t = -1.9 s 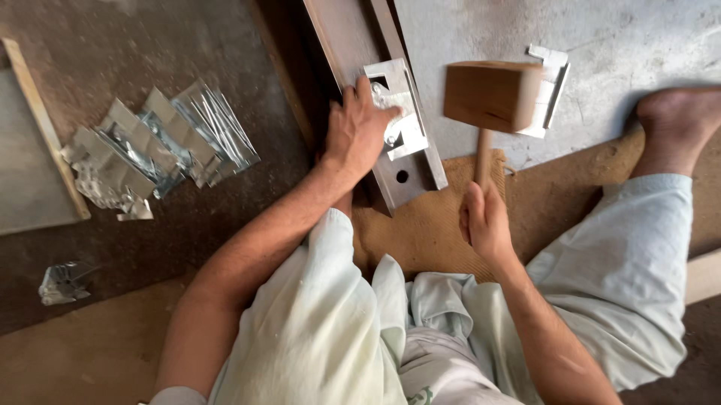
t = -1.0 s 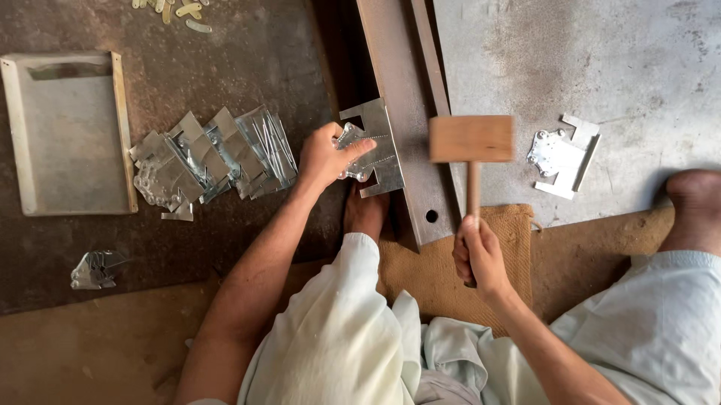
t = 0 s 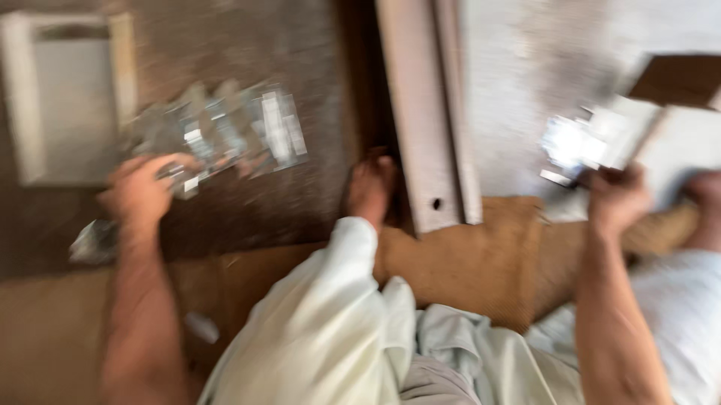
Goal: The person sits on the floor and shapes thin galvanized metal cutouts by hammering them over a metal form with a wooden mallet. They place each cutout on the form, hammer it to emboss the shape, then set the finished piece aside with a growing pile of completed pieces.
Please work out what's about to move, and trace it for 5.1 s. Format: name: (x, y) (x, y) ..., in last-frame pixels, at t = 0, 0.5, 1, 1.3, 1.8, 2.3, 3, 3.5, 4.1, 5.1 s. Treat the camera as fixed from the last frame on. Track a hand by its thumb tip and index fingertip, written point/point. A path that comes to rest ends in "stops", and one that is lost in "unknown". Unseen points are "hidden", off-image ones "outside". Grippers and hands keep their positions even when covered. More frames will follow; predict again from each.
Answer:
wooden mallet: (667, 101) (526, 68) (522, 86) (506, 96) (520, 113) (528, 151) (500, 154) (485, 121) (504, 155) (500, 132)
galvanized metal cutout: (577, 150) (452, 137) (459, 137) (459, 137) (438, 135) stops
left hand: (169, 183)/(173, 161) (425, 177)/(451, 137) (433, 138)/(454, 133) (437, 141)/(455, 133) (424, 142)/(439, 135) (417, 143)/(432, 134) (410, 158)/(434, 129) (416, 152)/(437, 127) (425, 141)/(439, 126) (416, 156)/(439, 127)
right hand: (597, 162)/(612, 161) (481, 152)/(497, 156) (498, 161)/(507, 163) (489, 170)/(508, 179) (495, 194)/(498, 203) (514, 208)/(503, 225) (496, 219)/(487, 241) (490, 183)/(479, 203) (503, 217)/(490, 225) (498, 194)/(481, 214)

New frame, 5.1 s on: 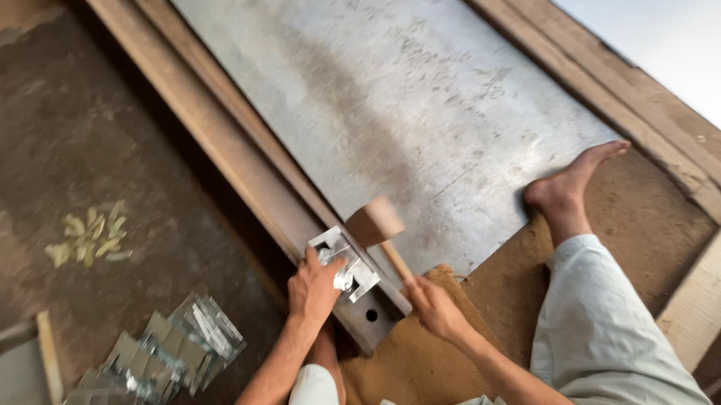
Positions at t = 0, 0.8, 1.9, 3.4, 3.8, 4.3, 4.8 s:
wooden mallet: (382, 237) (411, 242) (408, 224) (388, 260) (408, 271) (380, 248) (365, 264)
galvanized metal cutout: (345, 264) (349, 263) (350, 263) (346, 259) (314, 260) (300, 290) (311, 301)
left hand: (337, 287)/(341, 257) (339, 279)/(349, 261) (337, 277)/(349, 260) (344, 268)/(348, 257) (307, 263)/(302, 265) (302, 292)/(284, 297) (310, 299)/(299, 306)
right hand: (409, 280)/(411, 302) (435, 285)/(436, 308) (429, 273)/(428, 302) (430, 310)/(433, 329) (447, 319)/(447, 334) (401, 303)/(409, 318) (398, 317)/(410, 327)

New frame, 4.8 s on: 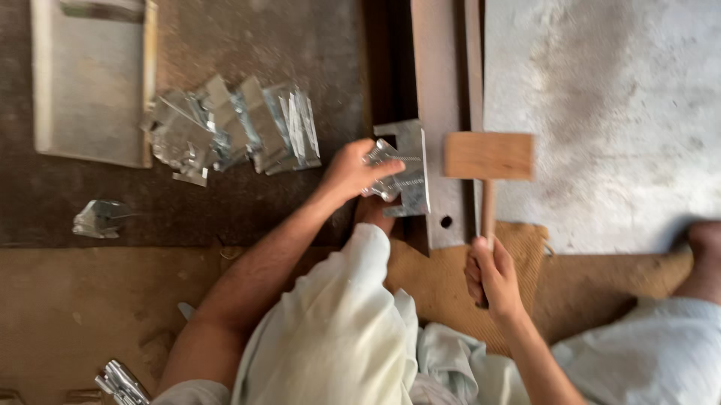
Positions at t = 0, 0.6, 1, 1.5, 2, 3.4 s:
wooden mallet: (488, 175) (473, 219) (520, 241) (552, 263) (552, 263) (481, 179)
galvanized metal cutout: (398, 169) (167, 121) (178, 131) (164, 104) (446, 173) (382, 123)
left hand: (401, 166)/(383, 165) (174, 146)/(182, 132) (195, 127)/(126, 146) (146, 95)/(108, 92) (410, 159)/(382, 107) (399, 137)/(399, 124)
right hand: (472, 242)/(474, 257) (457, 272)/(468, 290) (494, 286)/(499, 308) (543, 279)/(557, 284) (472, 198)/(488, 179) (476, 266)/(475, 273)

